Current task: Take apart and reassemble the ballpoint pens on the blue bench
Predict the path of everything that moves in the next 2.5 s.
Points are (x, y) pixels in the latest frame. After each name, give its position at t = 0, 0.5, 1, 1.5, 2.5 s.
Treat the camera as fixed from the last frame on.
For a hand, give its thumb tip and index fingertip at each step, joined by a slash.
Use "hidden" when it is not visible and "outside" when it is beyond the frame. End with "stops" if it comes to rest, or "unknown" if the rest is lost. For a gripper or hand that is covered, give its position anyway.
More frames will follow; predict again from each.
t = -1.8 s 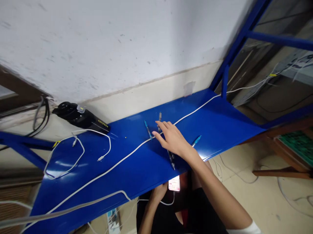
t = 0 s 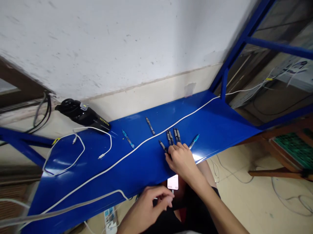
grey and black ballpoint pen: (165, 150) (173, 152) (169, 157) (159, 154) (162, 156)
left hand: (169, 195)/(173, 198) (163, 151)/(170, 144) (169, 157)/(169, 155) (157, 153)/(165, 152) (167, 160)/(164, 157)
right hand: (166, 152)/(170, 155) (178, 157)/(174, 161) (175, 165)/(171, 168) (178, 187)/(175, 188) (176, 188)/(176, 190)

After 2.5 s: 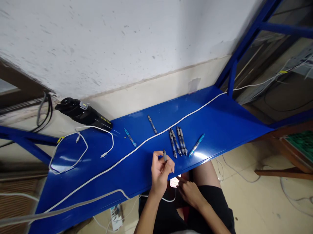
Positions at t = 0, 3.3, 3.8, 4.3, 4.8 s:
left hand: (170, 161)/(166, 157) (165, 158)/(169, 160) stops

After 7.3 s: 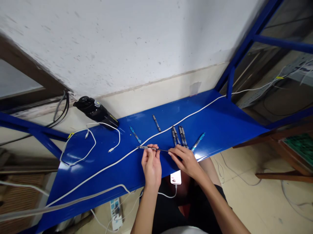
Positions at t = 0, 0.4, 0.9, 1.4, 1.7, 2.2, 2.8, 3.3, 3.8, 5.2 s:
grey and black ballpoint pen: (152, 149) (157, 149) (168, 150) (168, 152) (165, 153) (166, 151) (166, 151) (164, 151) (165, 152) (166, 153)
left hand: (150, 148)/(152, 146) (158, 149)/(160, 147) (171, 152)/(170, 150) (172, 154)/(172, 150) (170, 152)/(167, 147) (168, 152)/(164, 147) (167, 152)/(163, 147) (166, 151)/(163, 148) (167, 152)/(166, 150) (168, 156)/(166, 150)
right hand: (171, 154)/(167, 152) (171, 154)/(167, 151) (173, 154)/(172, 152) (173, 155)/(171, 153) (172, 155)/(169, 156) (173, 155)/(170, 152) (173, 155)/(170, 154) (173, 154)/(171, 157) (173, 155)/(170, 157) (178, 173)/(180, 169)

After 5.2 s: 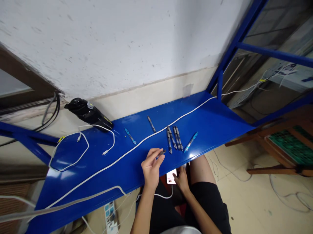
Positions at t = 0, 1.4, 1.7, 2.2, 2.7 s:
grey and black ballpoint pen: (161, 153) (157, 151) (157, 150) (154, 148) (159, 145)
left hand: (163, 155)/(161, 150) (155, 150)/(159, 151) (155, 149)/(159, 150) (154, 149)/(154, 147) (162, 148)/(157, 142)
right hand: (174, 173)/(176, 168) (171, 183)/(175, 167) (172, 178)/(175, 165) stops

